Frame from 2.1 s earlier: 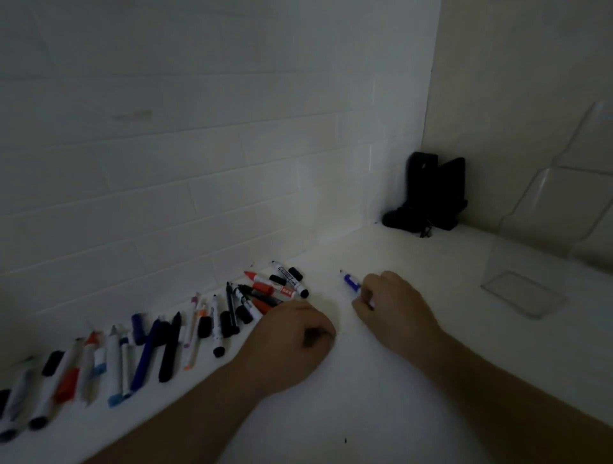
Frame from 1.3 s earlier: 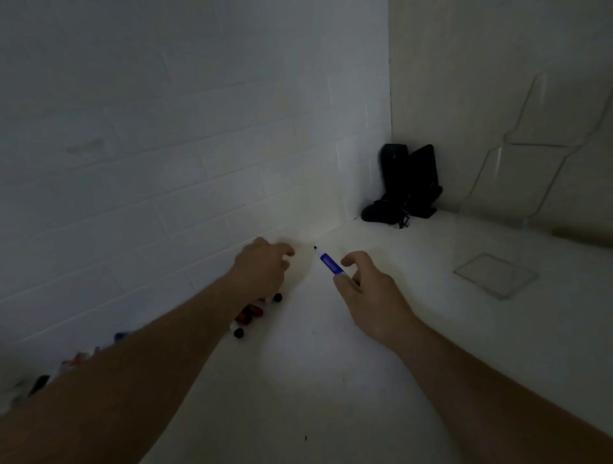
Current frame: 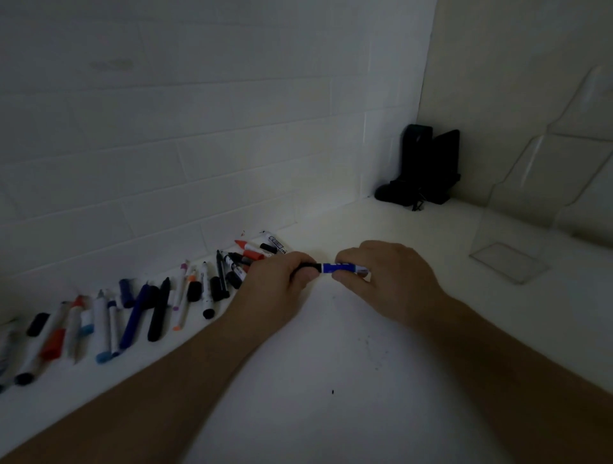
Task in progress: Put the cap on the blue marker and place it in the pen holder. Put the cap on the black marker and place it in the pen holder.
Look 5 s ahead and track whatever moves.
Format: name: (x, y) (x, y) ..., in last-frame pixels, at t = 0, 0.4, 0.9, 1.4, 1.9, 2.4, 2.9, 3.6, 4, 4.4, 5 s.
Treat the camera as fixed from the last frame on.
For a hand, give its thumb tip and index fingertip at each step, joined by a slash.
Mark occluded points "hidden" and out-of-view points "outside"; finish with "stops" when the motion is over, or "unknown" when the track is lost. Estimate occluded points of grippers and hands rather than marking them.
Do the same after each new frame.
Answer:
blue and white marker: (345, 269) (343, 274) (362, 242) (530, 198) (496, 234) (470, 239) stops
black marker cap: (309, 267) (311, 270) (343, 238) (541, 155) (491, 196) (457, 202) stops
white-barreled black marker: (277, 243) (277, 243) (277, 243) (277, 243) (277, 243) (277, 243) (277, 243) (328, 227) (319, 223) (307, 247) (304, 254)
black marker cap: (269, 249) (269, 249) (269, 249) (269, 249) (269, 249) (269, 249) (269, 249) (272, 237) (274, 229) (256, 244) (278, 254)
left hand: (312, 267)/(318, 266) (310, 271)/(317, 271) (308, 272)/(324, 241) (316, 293)/(340, 283) (319, 293)/(342, 291) (319, 297)/(337, 301) (300, 276)/(309, 288) (287, 251)/(278, 250) (285, 229)/(290, 230) (251, 246)/(255, 239) (271, 256)/(278, 253)
right hand: (336, 268)/(344, 273) (334, 271)/(339, 279) (356, 244)/(354, 239) (536, 169)/(547, 143) (506, 211)/(485, 188) (467, 184)/(458, 159) (297, 275)/(281, 261) (332, 237)/(329, 220) (328, 235)/(325, 229) (302, 246)/(300, 242) (295, 254)/(297, 250)

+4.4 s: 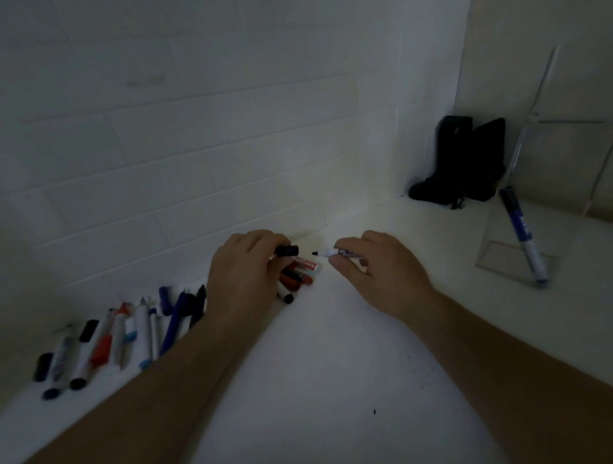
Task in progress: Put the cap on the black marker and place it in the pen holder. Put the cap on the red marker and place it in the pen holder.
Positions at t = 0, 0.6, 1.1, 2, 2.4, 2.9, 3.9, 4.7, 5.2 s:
white-barreled black marker: (340, 254) (337, 261) (337, 270) (524, 142) hidden hidden (536, 236) stops
black marker cap: (287, 251) (311, 261) (312, 268) (540, 68) (534, 169) (519, 201) (527, 202) stops
red and white marker: (305, 264) (305, 264) (305, 264) (305, 264) (305, 264) (305, 264) (334, 260) (353, 246) (350, 242)
left hand: (282, 253)/(286, 246) (303, 263)/(310, 259) (302, 275)/(311, 270) (353, 310)/(371, 307) (356, 318)/(368, 320) (357, 316)/(369, 321) (354, 323)/(346, 331) (295, 250)/(289, 249) (282, 264)/(284, 255)
right hand: (335, 252)/(332, 248) (328, 261)/(330, 256) (325, 267)/(334, 272) (529, 94)/(535, 79) (531, 175)/(536, 153) (523, 213)/(528, 205) (336, 275)/(339, 269) (352, 251)/(356, 235) (352, 247)/(354, 246)

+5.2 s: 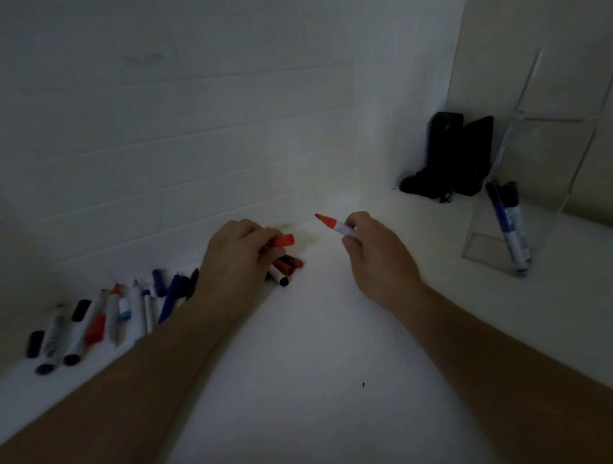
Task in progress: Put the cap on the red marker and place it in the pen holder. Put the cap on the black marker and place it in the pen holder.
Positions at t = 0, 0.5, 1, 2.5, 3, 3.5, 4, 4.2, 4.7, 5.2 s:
red and white marker: (344, 229) (332, 249) (329, 253) hidden (523, 237) (516, 231) stops
wide red marker cap: (283, 240) (293, 245) (308, 252) (536, 140) (520, 199) (512, 197) stops
dark-barreled marker: (290, 261) (290, 261) (290, 261) (290, 261) (290, 261) (282, 257) (275, 254) (296, 250) (349, 256) (366, 220)
left hand: (277, 248)/(279, 240) (286, 248)/(288, 241) (303, 251)/(303, 261) (340, 296)/(368, 284) (342, 295)/(370, 278) (290, 277)/(315, 250) (225, 256)/(240, 222) (246, 253)/(256, 231) (293, 268)/(291, 249) (296, 264)/(293, 248)
right hand: (346, 234)/(347, 233) (322, 250)/(323, 244) (322, 250)/(325, 254) (531, 154)/(538, 120) (520, 205)/(519, 196) (368, 252)/(348, 216) (306, 261)/(283, 257) (312, 254)/(309, 255) (363, 243)/(348, 255) (378, 232)/(376, 209)

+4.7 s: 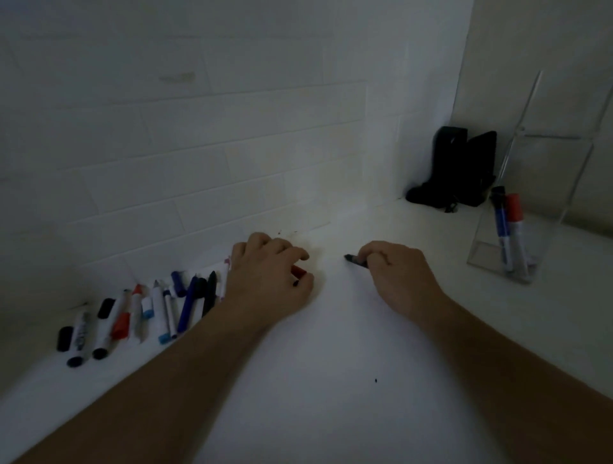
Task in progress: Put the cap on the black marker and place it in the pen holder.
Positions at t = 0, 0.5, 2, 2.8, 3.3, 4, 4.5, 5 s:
dark-barreled marker: (360, 261) (379, 227) (361, 255) (360, 263) (430, 245) (539, 217) (524, 249) (521, 244)
slim red marker cap: (298, 272) hidden (322, 251) (333, 259) (366, 210) (541, 174) (519, 209) (517, 210)
left hand: (307, 272)/(304, 253) (309, 268)/(305, 253) (310, 257)/(318, 242) (322, 255)/(325, 259) (335, 279)/(343, 254) (353, 303)/(371, 304) (353, 306)/(371, 307) (244, 255)/(264, 240)
right hand: (373, 249)/(358, 260) (387, 239)/(385, 217) (349, 256)/(357, 258) (340, 254)/(339, 259) (377, 223)/(370, 215) (548, 190)/(542, 147) (524, 216)/(517, 211) (349, 280)/(328, 269)

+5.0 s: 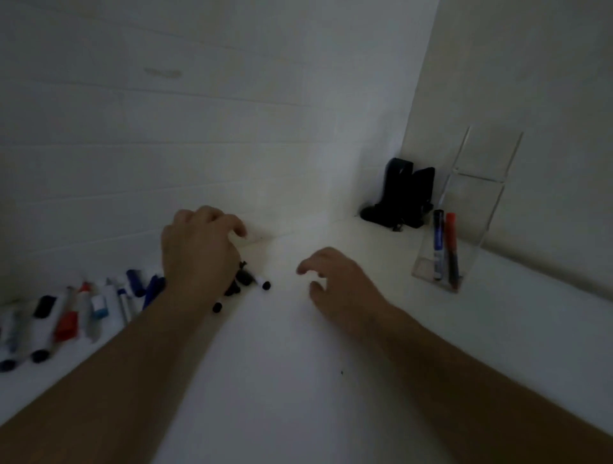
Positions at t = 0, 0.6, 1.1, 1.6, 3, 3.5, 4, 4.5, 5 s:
white marker with black label: (256, 276) (301, 257) (319, 250) (322, 252) (318, 272) (317, 273) (312, 258) (464, 210) (454, 253)
black marker cap: (244, 277) (244, 277) (252, 259) (255, 246) (285, 271) (294, 271) (287, 257) (471, 178) (448, 221)
left hand: (216, 254)/(238, 241) (229, 251)/(235, 242) (258, 264)/(254, 254) (263, 251)/(261, 237) (290, 268)/(276, 278) (292, 270)/(281, 280) (294, 259)/(291, 252) (329, 310)/(341, 313) (329, 314)/(344, 313)
right hand: (317, 283)/(298, 271) (304, 266)/(317, 271) (304, 264)/(309, 251) (309, 261)/(306, 262) (301, 270)/(320, 287) (305, 270)/(296, 268) (304, 259)/(295, 258) (467, 190)/(468, 177) (472, 222)/(446, 212)

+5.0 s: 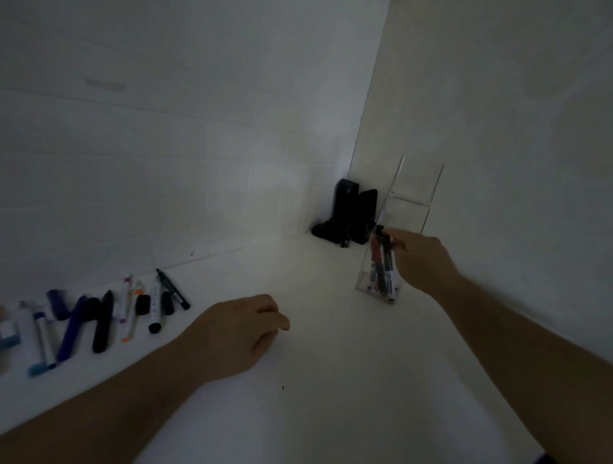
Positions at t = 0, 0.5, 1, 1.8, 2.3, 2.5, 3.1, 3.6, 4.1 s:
thin black marker: (173, 289) (174, 288) (174, 287) (257, 283) (283, 263) (277, 267) (262, 281) (257, 284) (263, 290)
slim black marker cap: (168, 303) (168, 303) (168, 303) (205, 279) (229, 263) (228, 272) (220, 272) (236, 284) (242, 288)
left hand: (273, 330)/(288, 328) (236, 286)/(239, 288) (140, 250)/(144, 261) (185, 308)/(187, 291) (226, 259)/(230, 260) (231, 277)/(232, 270) (208, 272)/(227, 272) (237, 287)/(236, 283) (245, 287)/(238, 289)
right hand: (403, 241)/(383, 232) (281, 270)/(270, 241) (179, 299)/(185, 299) (255, 281)/(260, 294) (280, 264)/(275, 267) (274, 270)/(270, 273) (256, 282)/(255, 280) (252, 288)/(250, 284) (251, 288)/(246, 286)

